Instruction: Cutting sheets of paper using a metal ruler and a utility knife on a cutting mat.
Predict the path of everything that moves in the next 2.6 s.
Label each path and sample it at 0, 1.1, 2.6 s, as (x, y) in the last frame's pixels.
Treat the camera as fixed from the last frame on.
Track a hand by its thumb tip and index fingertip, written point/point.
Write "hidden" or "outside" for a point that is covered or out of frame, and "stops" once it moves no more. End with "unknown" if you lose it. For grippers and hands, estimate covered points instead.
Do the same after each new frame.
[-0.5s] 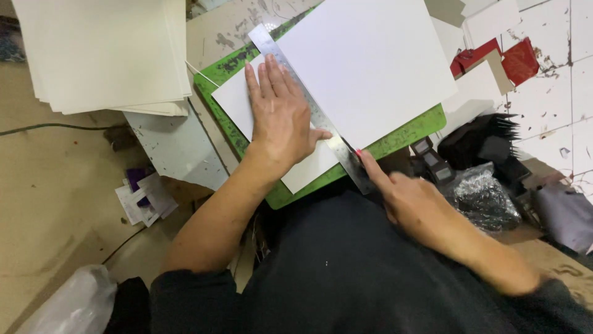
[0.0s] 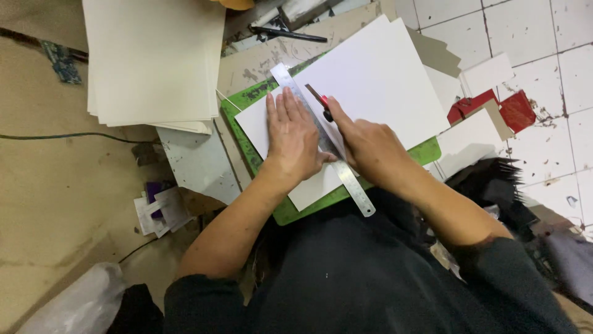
metal ruler: (322, 140) (339, 109) (360, 74)
red utility knife: (328, 107) (383, 172) (304, 112)
white paper sheet: (341, 107) (347, 119) (332, 113)
left hand: (335, 163)/(298, 99) (293, 142)/(258, 105) (264, 107)/(257, 120)
right hand: (344, 137)/(327, 99) (377, 187)/(384, 162) (327, 137)/(306, 109)

